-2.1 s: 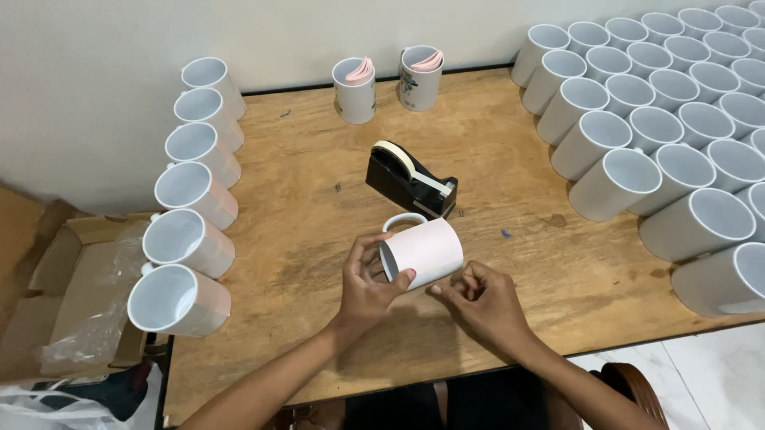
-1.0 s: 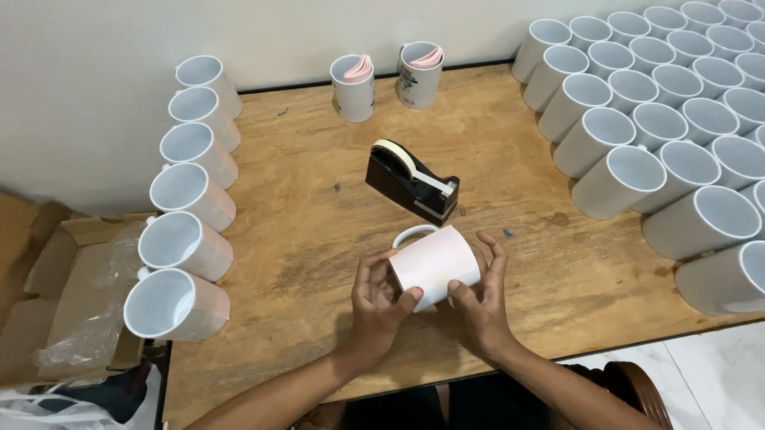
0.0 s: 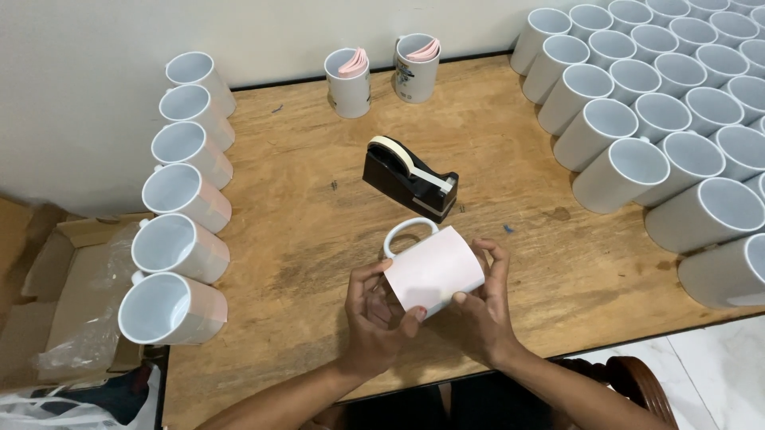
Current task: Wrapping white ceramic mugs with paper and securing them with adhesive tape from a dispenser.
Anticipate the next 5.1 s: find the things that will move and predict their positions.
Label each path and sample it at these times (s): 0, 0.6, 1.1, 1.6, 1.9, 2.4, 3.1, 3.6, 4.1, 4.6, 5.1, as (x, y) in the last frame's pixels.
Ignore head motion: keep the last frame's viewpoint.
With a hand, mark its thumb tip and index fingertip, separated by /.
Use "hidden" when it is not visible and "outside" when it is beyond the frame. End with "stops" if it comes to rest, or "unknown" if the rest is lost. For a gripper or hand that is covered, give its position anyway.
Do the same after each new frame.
white ceramic mug: (433, 270) (433, 271) (436, 292) (435, 265) (433, 264) (410, 297) stops
pale pink paper sheet: (434, 270) (434, 272) (440, 302) (433, 275) (430, 274) (400, 304) stops
small piece of tape: hidden hidden hidden hidden hidden hidden (453, 186) (458, 221) (419, 282) hidden hidden
left hand: (420, 311)/(389, 267) (421, 317)/(389, 270) (416, 334)/(405, 282) (411, 253)/(413, 225) (410, 239)/(416, 221) (408, 263)/(427, 250) (404, 266)/(427, 255) (411, 264)/(432, 256) (417, 265)/(434, 256) stops
right hand: (457, 298)/(479, 246) (452, 303)/(481, 246) (463, 268)/(437, 264) (465, 253)/(447, 238) (458, 259)/(444, 239) (441, 174)/(436, 176) (460, 189)/(462, 172) (467, 218)/(478, 199) (418, 290)/(429, 287) (418, 295)/(440, 284) (421, 293)/(450, 271)

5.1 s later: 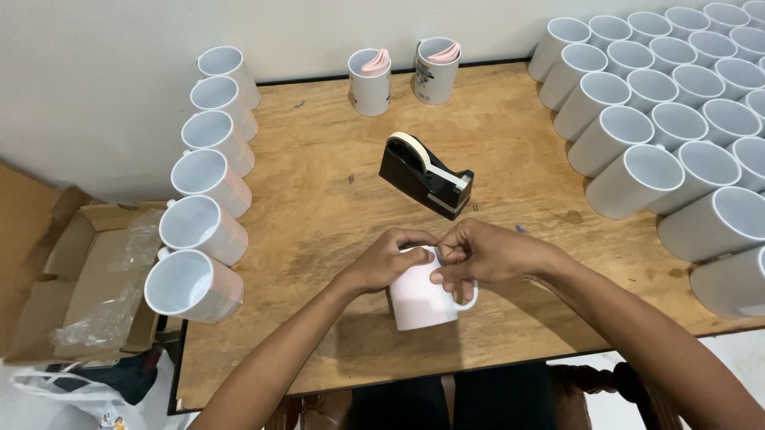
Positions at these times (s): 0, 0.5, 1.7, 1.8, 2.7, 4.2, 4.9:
white ceramic mug: (422, 289) (422, 290) (426, 291) (428, 290) (425, 291) (425, 261) (424, 264)
left hand: (431, 252)/(443, 252) (434, 256)/(444, 249) (431, 266)/(446, 245) (434, 269)/(448, 245) (426, 268)/(440, 245) (402, 237)/(420, 222) (408, 252)/(414, 233)
right hand: (435, 282)/(464, 261) (442, 281)/(449, 256) (441, 290)/(449, 254) (439, 287)/(447, 255) (433, 294)/(443, 253) (450, 307)/(449, 233) (457, 52)/(443, 54)

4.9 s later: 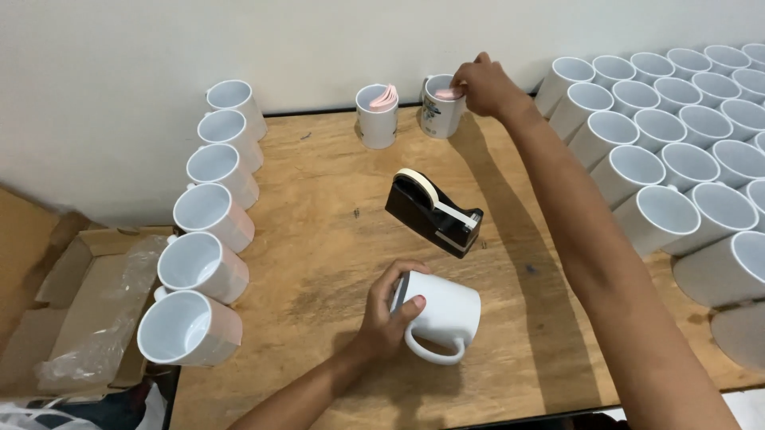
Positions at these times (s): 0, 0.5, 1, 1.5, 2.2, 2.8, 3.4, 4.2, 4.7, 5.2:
white ceramic mug: (439, 311) (437, 311) (435, 322) (435, 304) (416, 281) (417, 278) (430, 263) stops
pale pink paper sheet: (448, 93) (457, 101) (431, 305) (439, 285) (417, 256) (415, 256) (430, 248) (430, 256) stops
left hand: (422, 298)/(427, 276) (421, 297)/(428, 276) (411, 284)/(423, 251) (403, 268)/(415, 238) (389, 253)/(399, 250) (390, 256)/(396, 247) (405, 269)/(402, 225) stops
right hand: (467, 89)/(453, 90) (498, 75)/(480, 68) (427, 286)/(420, 285) (441, 308)/(422, 270) (449, 260)/(428, 251) (443, 261)/(430, 250) (458, 259)/(453, 222) (453, 282)/(456, 227) stops

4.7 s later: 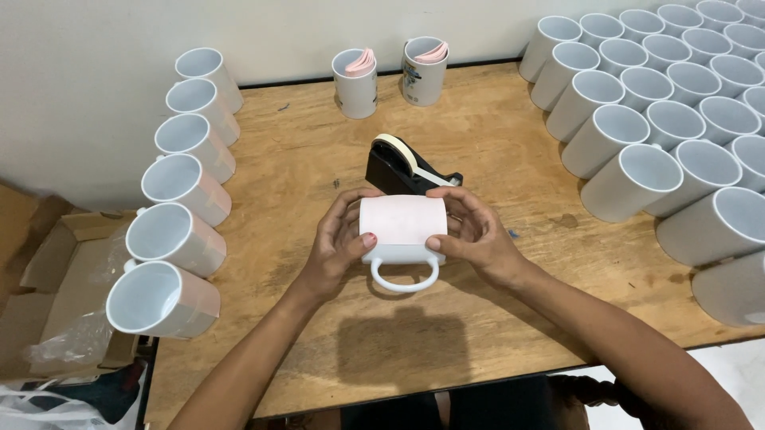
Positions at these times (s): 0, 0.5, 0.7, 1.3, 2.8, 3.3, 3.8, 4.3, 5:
pale pink paper sheet: (403, 221) (404, 220) (403, 216) (395, 208) (399, 212) (400, 220) stops
small piece of tape: hidden hidden hidden hidden (464, 196) (422, 235) (413, 242) hidden hidden
left hand: (369, 236)/(373, 191) (372, 235)/(374, 191) (374, 229)/(373, 190) (370, 216)/(366, 200) (385, 221)/(368, 201) (394, 239)/(367, 215) (396, 248)/(370, 220) (400, 251)/(372, 220) (388, 243)/(364, 217)
right hand: (427, 246)/(429, 190) (429, 240)/(428, 188) (431, 234)/(426, 185) (450, 183)/(442, 173) (473, 204)/(477, 180) (430, 233)/(451, 226) (413, 241)/(453, 241) (410, 244)/(450, 249) (424, 251)/(462, 229)

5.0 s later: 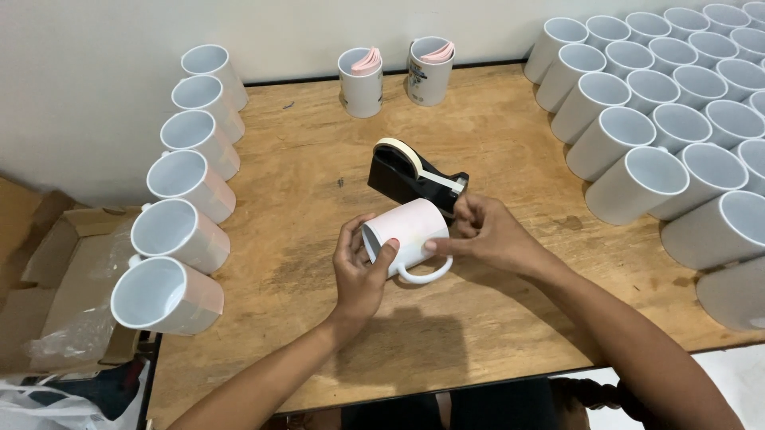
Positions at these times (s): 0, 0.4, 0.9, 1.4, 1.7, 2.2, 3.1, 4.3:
white ceramic mug: (406, 236) (416, 245) (421, 247) (423, 250) (418, 245) (411, 231) (411, 236) (411, 247)
pale pink paper sheet: (406, 225) (415, 229) (419, 235) (422, 236) (415, 231) (407, 225) (410, 233) (412, 243)
left hand: (394, 243)/(370, 216) (394, 246)/(383, 216) (402, 261)/(384, 222) (405, 259)/(387, 225) (394, 252)/(381, 222) (408, 264)/(369, 227) (412, 280)/(369, 237) (384, 226)/(390, 212)
right hand: (430, 252)/(468, 231) (427, 260)/(442, 195) (425, 260)/(446, 199) (423, 255)/(440, 203) (429, 274)/(437, 197) (414, 264)/(421, 208) (423, 266)/(434, 210) (440, 216)/(419, 226)

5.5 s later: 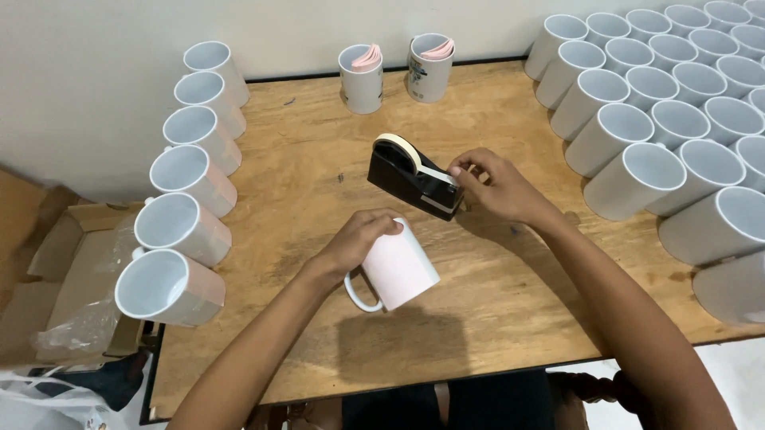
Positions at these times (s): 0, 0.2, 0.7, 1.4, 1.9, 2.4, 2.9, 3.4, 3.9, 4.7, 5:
small piece of tape: hidden hidden hidden (470, 192) (425, 260) (421, 265) stops
left hand: (402, 227)/(413, 228) (413, 228)/(422, 232) (416, 230)/(431, 233) (406, 234)/(423, 236) (424, 238)/(435, 247) stops
right hand: (453, 172)/(452, 166) (450, 171)/(449, 176) (462, 176)/(457, 174) (484, 198)/(486, 174) (425, 263)/(439, 239) (420, 265)/(445, 240) (416, 272)/(444, 245) (417, 271)/(453, 246) (422, 271)/(456, 252) (420, 269)/(447, 259) (418, 267)/(441, 266)

